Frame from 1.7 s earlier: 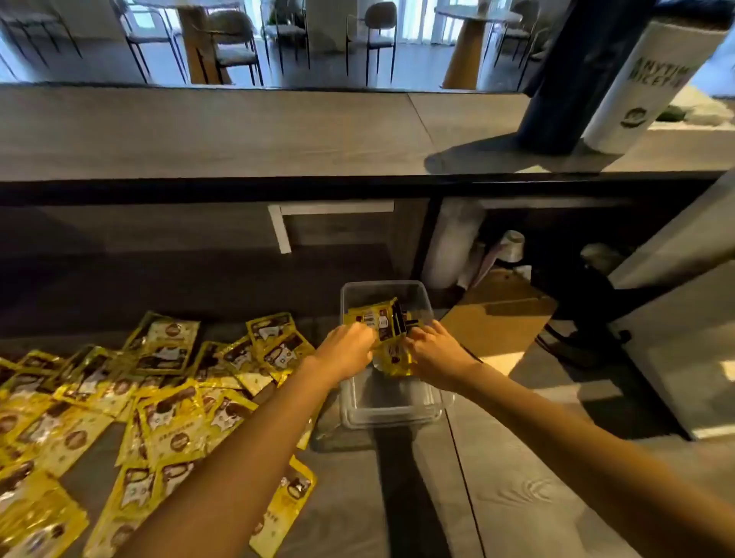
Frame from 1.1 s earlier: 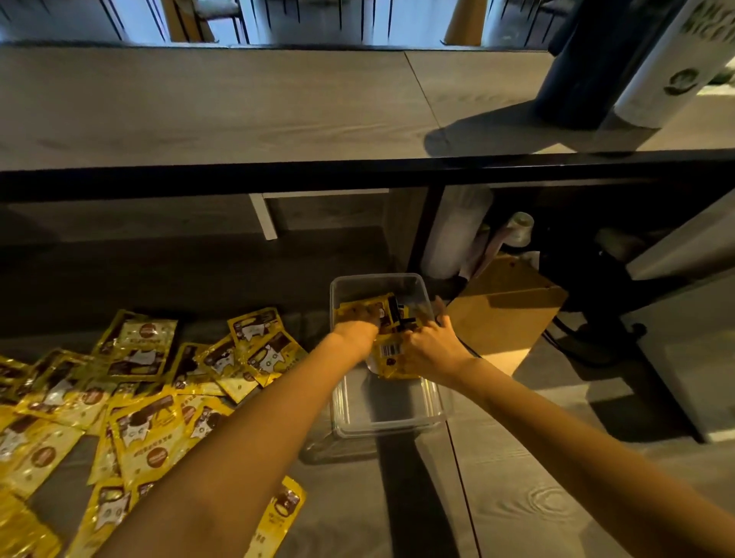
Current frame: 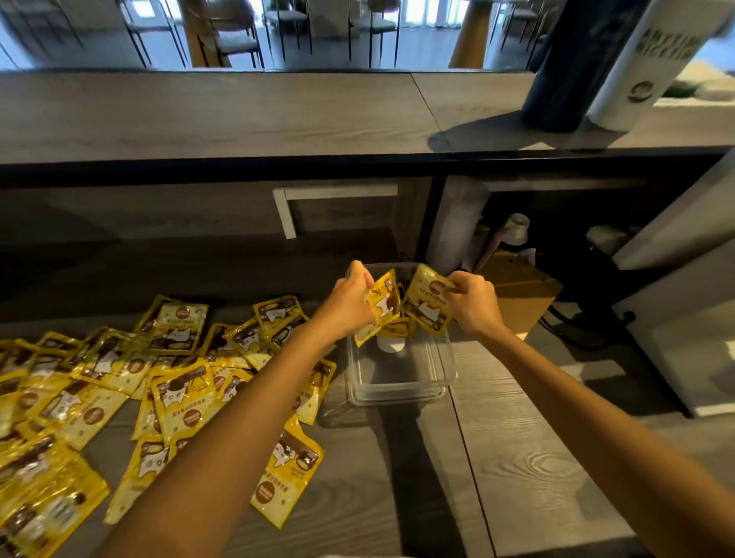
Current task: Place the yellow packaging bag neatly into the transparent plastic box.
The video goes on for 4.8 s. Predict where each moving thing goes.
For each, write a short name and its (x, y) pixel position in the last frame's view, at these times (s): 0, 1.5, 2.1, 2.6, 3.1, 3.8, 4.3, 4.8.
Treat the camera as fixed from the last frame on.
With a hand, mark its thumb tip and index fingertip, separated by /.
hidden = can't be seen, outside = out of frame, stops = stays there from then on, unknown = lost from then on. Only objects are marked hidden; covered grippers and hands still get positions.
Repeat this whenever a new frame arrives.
yellow sachet: (380, 306) (399, 373) (381, 385) (381, 385) (381, 385) (381, 385) (381, 385) hidden
yellow sachet: (428, 299) (418, 373) (420, 378) (420, 378) (420, 378) (420, 378) (420, 378) hidden
yellow sachet: hidden (380, 304) (380, 304) (378, 302) (381, 274) (387, 290) (395, 362) (390, 375)
yellow sachet: hidden (400, 323) (400, 323) (399, 319) (389, 314) (422, 305) (421, 360) (415, 370)
left hand: (371, 312)/(373, 283) (402, 377)/(384, 392) (373, 319)/(373, 313) (371, 325)/(373, 310) (366, 280)/(364, 264) (379, 275)/(387, 267) (399, 356)/(394, 367) (385, 358)/(376, 382)
right hand: (442, 286)/(440, 289) (428, 367)/(414, 365) (412, 326)/(411, 324) (403, 325)/(412, 323) (400, 327)/(407, 326) (437, 294)/(438, 277) (438, 353)/(417, 343) (432, 356)/(416, 360)

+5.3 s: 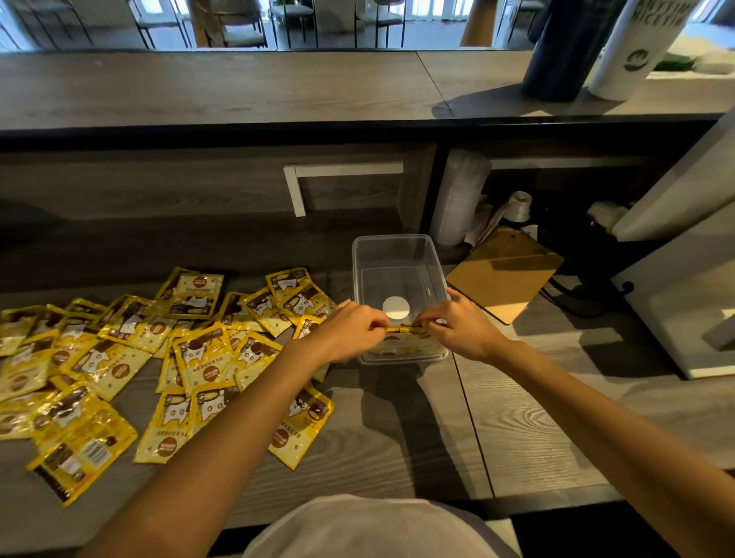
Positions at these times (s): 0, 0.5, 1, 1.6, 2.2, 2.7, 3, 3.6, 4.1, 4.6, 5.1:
yellow sachet: (255, 357) (255, 357) (255, 357) (279, 383) (256, 301) (400, 294) (407, 318) (405, 322) hidden hidden hidden
yellow sachet: (301, 423) (301, 423) (301, 423) (346, 414) (314, 295) (425, 283) (420, 316) (419, 320) hidden hidden hidden
yellow sachet: hidden hidden hidden hidden hidden (257, 356) (257, 356) (257, 356) (257, 356) (268, 368) (266, 374)
yellow sachet: hidden hidden (310, 341) (310, 341) (310, 341) (310, 341) (310, 341) (310, 341) (310, 341) (323, 345) (313, 374)
left hand: (383, 322)/(393, 326) (363, 316)/(378, 304) (246, 384)/(253, 367) (283, 398)/(245, 354) (251, 299)/(250, 286) (383, 292)/(399, 284) (396, 317)/(395, 331) (393, 311)/(386, 335) (306, 292)/(314, 287) (260, 384)/(265, 358) (274, 396)/(233, 350)
right hand: (422, 317)/(412, 323) (415, 313)/(408, 312) (309, 413)/(288, 402) (338, 417)/(321, 366) (321, 285)/(317, 262) (433, 282)/(427, 262) (430, 311)/(421, 314) (428, 315)/(420, 325) (364, 315)/(351, 292) (332, 394)/(304, 362) (324, 379)/(293, 347)

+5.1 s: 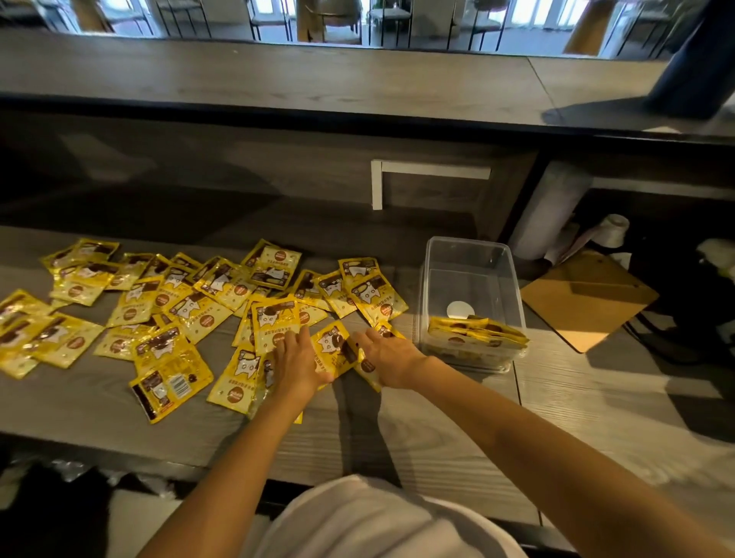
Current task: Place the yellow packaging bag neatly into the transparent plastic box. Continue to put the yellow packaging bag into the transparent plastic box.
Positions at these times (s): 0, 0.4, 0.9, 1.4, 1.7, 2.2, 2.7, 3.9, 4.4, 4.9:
yellow sachet: (332, 349) (320, 318) (339, 262) (477, 270) (476, 309) (476, 315) (472, 314) hidden hidden hidden
yellow sachet: (371, 359) (367, 360) (382, 258) (493, 258) (493, 310) (489, 322) (485, 318) hidden hidden hidden
yellow sachet: (240, 380) (240, 380) (240, 380) (240, 380) (240, 380) (240, 380) (240, 380) (289, 373) (290, 369) (295, 273)
yellow sachet: (281, 375) (281, 375) (281, 375) (281, 375) (281, 375) (281, 375) (281, 375) (336, 351) (351, 357) (357, 286)
left hand: (332, 372)/(302, 322) (306, 334)/(299, 316) (327, 258)/(327, 252) (460, 265)/(472, 256) (470, 308)/(469, 301) (455, 308)/(449, 328) (452, 299)/(455, 316) (285, 384)/(296, 366) (292, 383)/(259, 333) (288, 278)/(295, 269)
right hand: (382, 366)/(356, 330) (375, 372)/(358, 324) (394, 244)/(394, 237) (512, 268)/(504, 252) (496, 307)/(500, 319) (501, 316)/(497, 335) (495, 310)/(478, 320) (353, 378)/(357, 379) (348, 360)/(350, 329) (368, 265)/(366, 262)

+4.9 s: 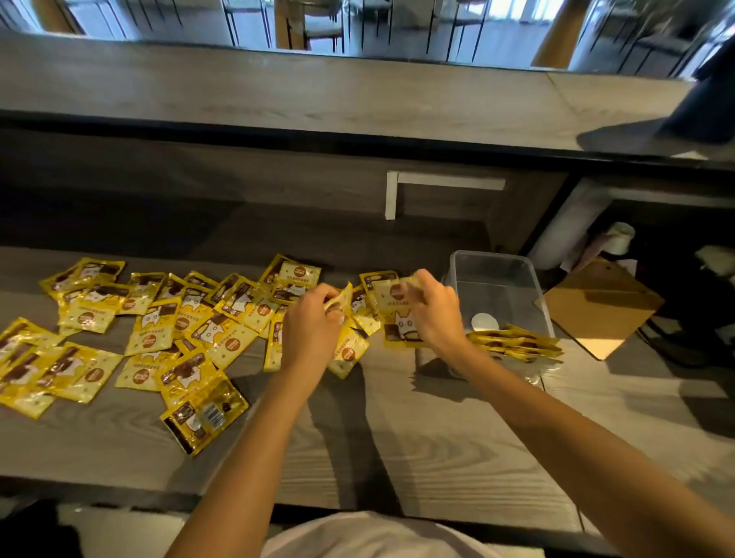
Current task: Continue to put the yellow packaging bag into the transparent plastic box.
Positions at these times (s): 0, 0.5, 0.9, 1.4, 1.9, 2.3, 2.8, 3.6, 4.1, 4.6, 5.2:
yellow sachet: (341, 301) (500, 281) (508, 315) (509, 328) (503, 325) (502, 336) hidden hidden hidden hidden hidden
yellow sachet: (401, 311) (535, 278) (537, 311) (537, 329) (528, 324) (527, 337) hidden hidden hidden hidden hidden
yellow sachet: (345, 349) (345, 349) (345, 349) (345, 349) (345, 349) (345, 349) (345, 349) (360, 358) (364, 385) (358, 378) (364, 325)
yellow sachet: (402, 310) (402, 310) (402, 310) (402, 310) (402, 310) (402, 310) (402, 310) (406, 330) (407, 367) (424, 400) (412, 375)
left hand: (331, 305)/(335, 294) (473, 270)/(490, 268) (496, 309)/(503, 311) (492, 320)/(492, 329) (486, 315)/(488, 311) (483, 327)/(487, 340) (466, 304)/(476, 296) (350, 372)/(350, 352) (368, 374)/(349, 342) (359, 354)/(345, 337) (353, 320)/(346, 318)
right hand: (408, 288)/(404, 284) (548, 265)/(554, 259) (549, 309)/(525, 291) (544, 328)/(524, 325) (531, 318)/(515, 323) (526, 329)/(512, 333) (515, 310)/(508, 305) (404, 364)/(402, 350) (407, 373)/(403, 346) (408, 395)/(396, 359) (392, 361)/(396, 345)

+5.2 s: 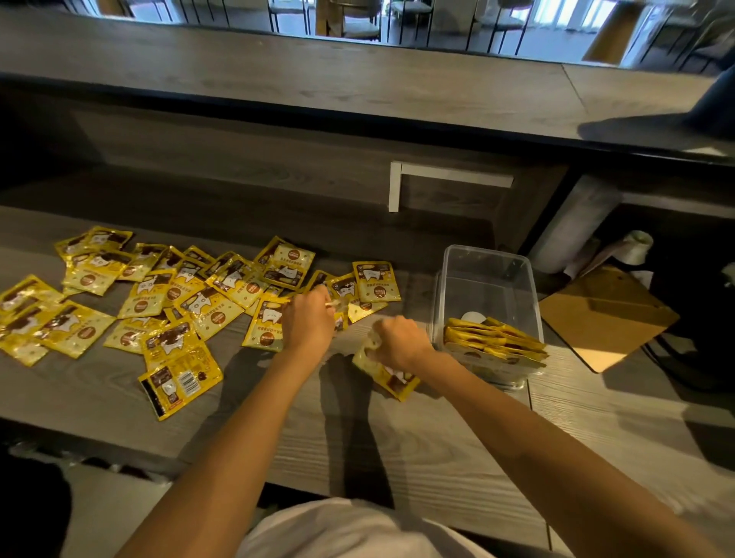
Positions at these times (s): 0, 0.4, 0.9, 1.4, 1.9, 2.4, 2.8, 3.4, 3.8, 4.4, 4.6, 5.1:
yellow sachet: (334, 305) (387, 251) (494, 302) (479, 318) (477, 322) hidden hidden hidden hidden hidden hidden hidden
yellow sachet: (388, 366) (434, 251) (518, 298) (502, 320) (499, 327) hidden hidden hidden hidden hidden hidden hidden
yellow sachet: (266, 323) (266, 323) (266, 323) (266, 323) (266, 323) (266, 323) (273, 328) (301, 373) (296, 352) (320, 307) (347, 281) (475, 266)
yellow sachet: (321, 316) (321, 316) (321, 316) (321, 316) (321, 316) (321, 316) (316, 318) (342, 357) (343, 343) (371, 291) (399, 272) (525, 254)
left hand: (331, 303)/(325, 300) (364, 239)/(376, 235) (493, 290)/(504, 291) (474, 309)/(475, 321) (467, 302)/(473, 302) (315, 307)/(319, 298) (264, 360)/(279, 323) (301, 375)/(298, 326) (290, 349)/(283, 324) (318, 303)/(317, 286) (338, 301)/(336, 286) (464, 251)/(471, 245)
right hand: (368, 348)/(376, 334) (447, 241)/(446, 223) (534, 296)/(519, 287) (525, 316)/(505, 313) (515, 313)/(499, 322) (358, 321)/(350, 305) (314, 359)/(308, 331) (340, 372)/(377, 341) (358, 348)/(376, 325) (387, 280)/(392, 269) (417, 264)/(421, 257) (546, 253)/(539, 256)

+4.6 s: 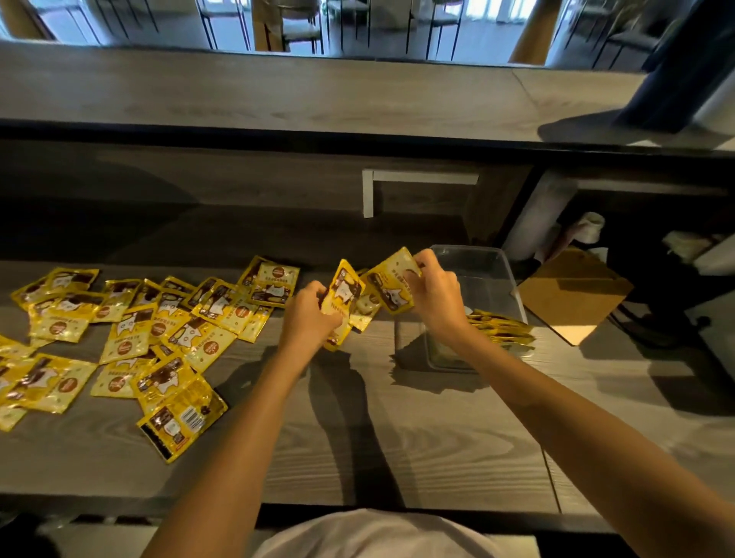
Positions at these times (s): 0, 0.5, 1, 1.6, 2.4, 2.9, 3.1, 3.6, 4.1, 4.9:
yellow sachet: (342, 295) (462, 266) (467, 306) (465, 309) (471, 308) (473, 310) (470, 312) hidden hidden hidden
yellow sachet: (394, 281) (510, 250) (508, 292) (502, 305) (499, 304) (497, 307) (496, 312) hidden hidden hidden
yellow sachet: (327, 318) (327, 318) (327, 318) (327, 318) (327, 318) (327, 318) (327, 318) (327, 318) (319, 331) (309, 373)
yellow sachet: (343, 306) (343, 306) (343, 306) (343, 306) (343, 306) (343, 306) (343, 306) (347, 310) (351, 315) (350, 351)
left hand: (337, 315)/(333, 301) (452, 254)/(456, 247) (466, 300)/(473, 298) (448, 301)/(461, 310) (453, 315)/(458, 324) (465, 317)/(466, 323) (460, 307)/(463, 299) (330, 285)/(337, 283) (316, 375)/(328, 339) (311, 378)/(288, 338)
right hand: (408, 270)/(411, 263) (523, 247)/(517, 249) (512, 290)/(499, 280) (510, 303)/(490, 303) (502, 308)/(491, 318) (494, 304)/(483, 314) (487, 295)/(481, 307) (379, 304)/(369, 285) (360, 352)/(359, 333) (345, 356)/(378, 322)

